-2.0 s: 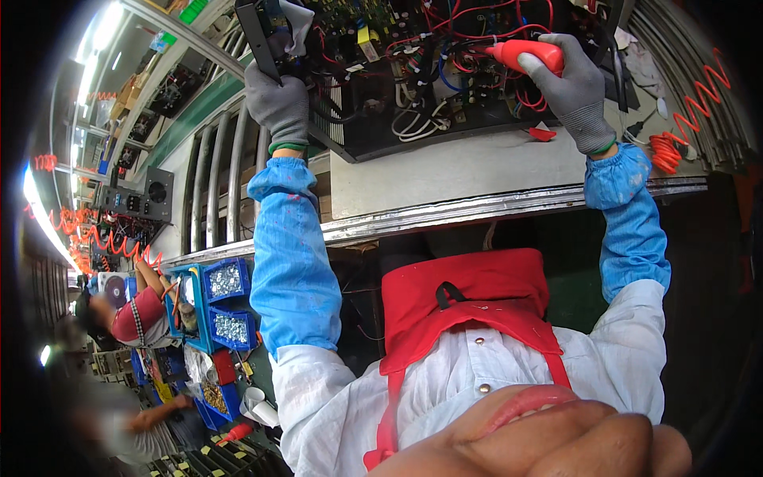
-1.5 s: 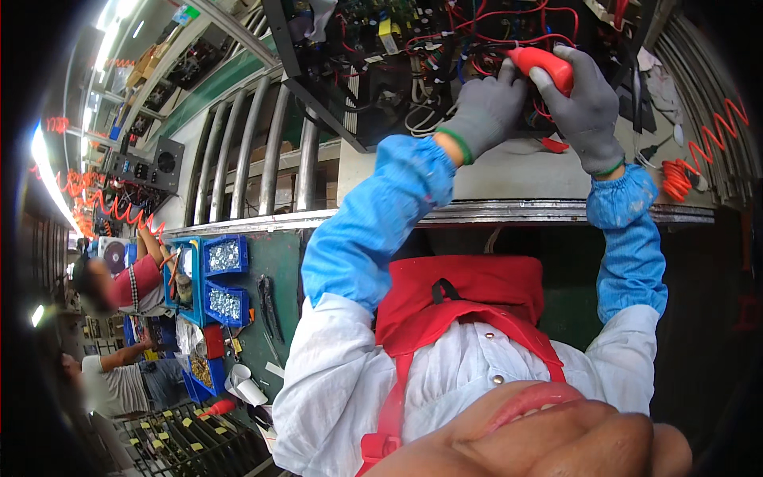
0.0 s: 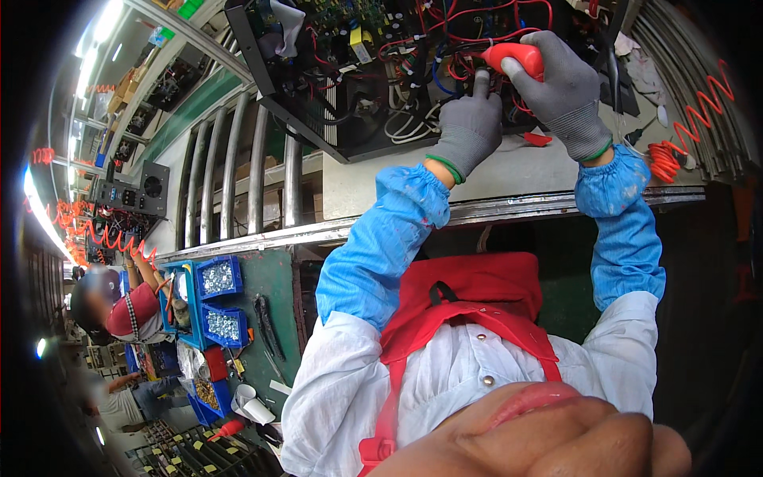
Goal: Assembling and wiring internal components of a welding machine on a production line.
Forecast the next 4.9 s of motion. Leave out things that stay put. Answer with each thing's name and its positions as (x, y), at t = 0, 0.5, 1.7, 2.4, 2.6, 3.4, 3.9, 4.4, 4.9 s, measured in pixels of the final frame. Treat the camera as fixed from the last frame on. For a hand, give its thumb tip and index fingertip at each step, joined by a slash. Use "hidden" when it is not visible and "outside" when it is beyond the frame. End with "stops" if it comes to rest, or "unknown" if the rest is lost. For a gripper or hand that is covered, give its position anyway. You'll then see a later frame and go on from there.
red squeeze bottle with long nozzle: (514, 58) (517, 63) (549, 78) (514, 86) (524, 80) (474, 52) (433, 57) stops
left hand: (490, 123)/(487, 107) (490, 123)/(486, 110) (309, 117)/(274, 109) (314, 105)/(287, 100) (313, 113)/(286, 108) (448, 87)/(429, 46) (459, 92)/(432, 46) (455, 90)/(433, 51) (457, 93)/(431, 45)
right hand: (503, 61)/(523, 43) (508, 64)/(529, 47) (561, 75)/(572, 63) (525, 80)/(538, 69) (534, 74)/(546, 61) (477, 60)/(491, 24) (434, 61)/(430, 33) stops

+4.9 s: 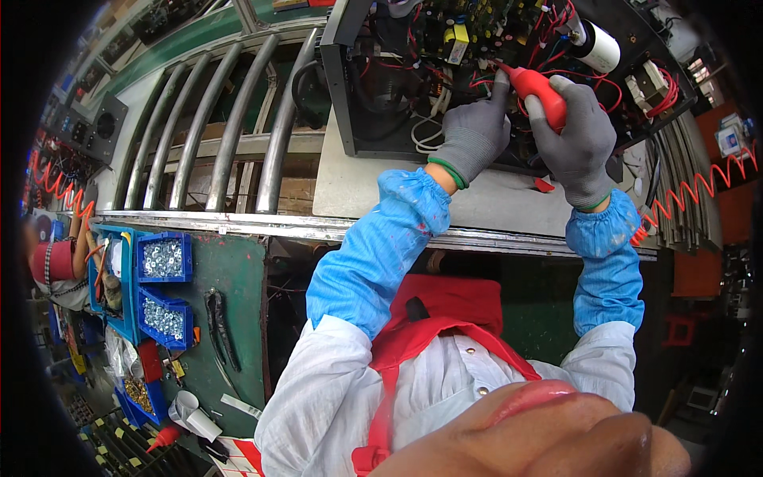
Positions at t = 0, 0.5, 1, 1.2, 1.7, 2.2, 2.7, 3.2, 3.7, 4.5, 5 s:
red squeeze bottle with long nozzle: (538, 95) (537, 94) (534, 95) (533, 93) (645, 107) (629, 69) (628, 67) (625, 74) (632, 71) (624, 79) (621, 81)
left hand: (499, 123)/(495, 70) (496, 123)/(493, 72) (473, 159)/(473, 128) (466, 134)/(467, 101) outside outside outside outside outside outside outside
right hand: (532, 97)/(552, 79) (534, 95)/(553, 80) (528, 102)/(547, 85) (530, 99)/(551, 82) (646, 112)/(662, 113) (629, 71)/(639, 74) (630, 69)/(640, 72) (625, 73)/(636, 75) (633, 70)/(641, 72) (623, 77)/(635, 77) (620, 77)/(630, 84)

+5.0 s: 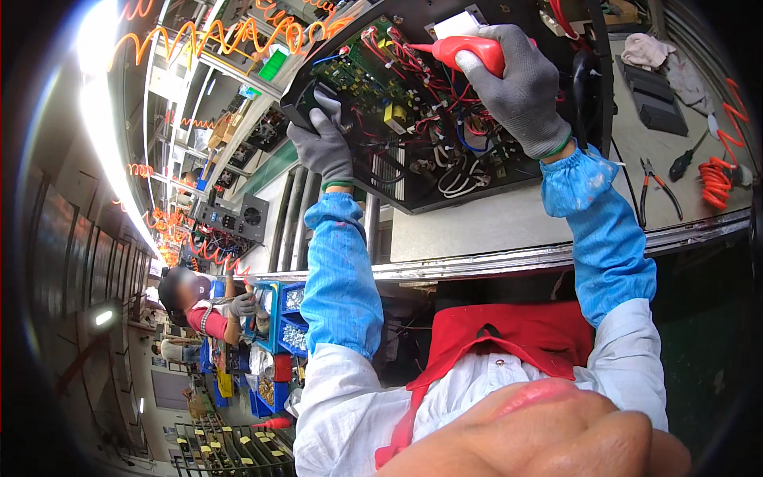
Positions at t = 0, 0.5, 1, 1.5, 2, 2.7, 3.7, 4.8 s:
red squeeze bottle with long nozzle: (467, 54) (463, 52) (468, 59) (477, 63) (470, 65) (479, 71) (476, 78) (490, 142)
right hand: (461, 54)/(483, 43) (459, 56)/(474, 35) (461, 60)/(478, 40) (469, 66)/(483, 46) (464, 68)/(478, 47) (472, 71)/(492, 60) (473, 78)/(488, 61) (510, 138)/(505, 136)

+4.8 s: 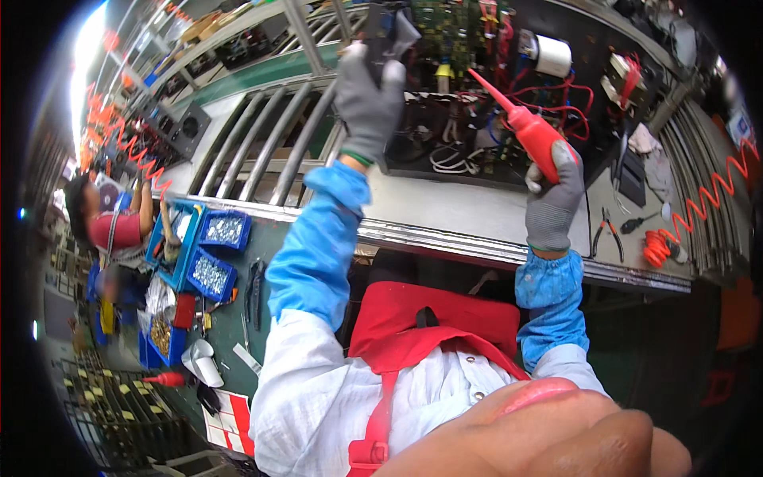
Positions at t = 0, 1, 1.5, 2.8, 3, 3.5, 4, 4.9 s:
red squeeze bottle with long nozzle: (540, 141) (428, 201) (423, 161) (381, 104) (375, 104) (375, 101) (371, 104) (386, 129)
left hand: (402, 66)/(367, 50) (424, 198)/(434, 207) (417, 155)/(429, 166) (372, 88)/(384, 92) (369, 91)/(378, 92) (365, 86)/(374, 88) (367, 86)/(378, 93) (379, 119)/(392, 124)
right hand: (562, 146)/(550, 142) (441, 201)/(437, 216) (434, 159)/(431, 181) (383, 103)/(382, 118) (380, 105)/(377, 110) (382, 96)/(374, 109) (381, 96)/(371, 115) (393, 124)/(388, 140)

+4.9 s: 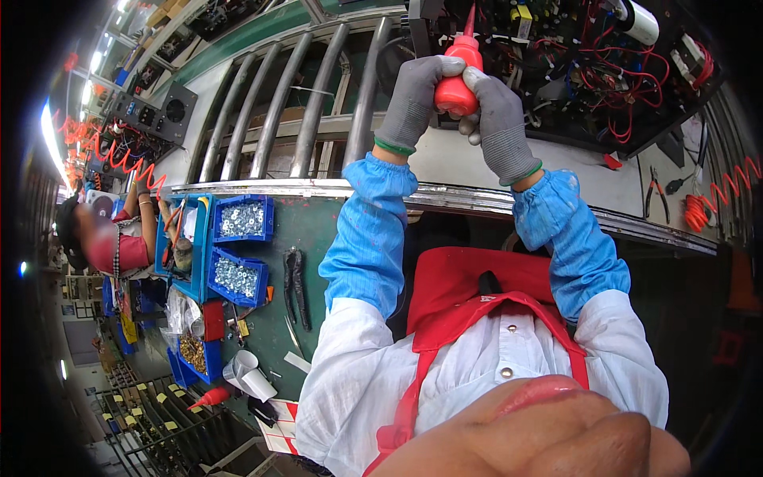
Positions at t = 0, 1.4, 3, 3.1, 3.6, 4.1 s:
red squeeze bottle with long nozzle: (459, 75) (455, 51) (465, 52) (464, 55) (469, 57) (471, 55)
left hand: (449, 62)/(463, 69) (446, 32)/(459, 38) (453, 31)/(464, 38) (454, 33)/(465, 41) (458, 36)/(469, 46) (460, 36)/(470, 44)
right hand: (474, 69)/(461, 88) (469, 44)/(455, 65) (480, 44)/(463, 62) (480, 46)/(465, 65) (487, 46)/(471, 66) (489, 45)/(473, 67)

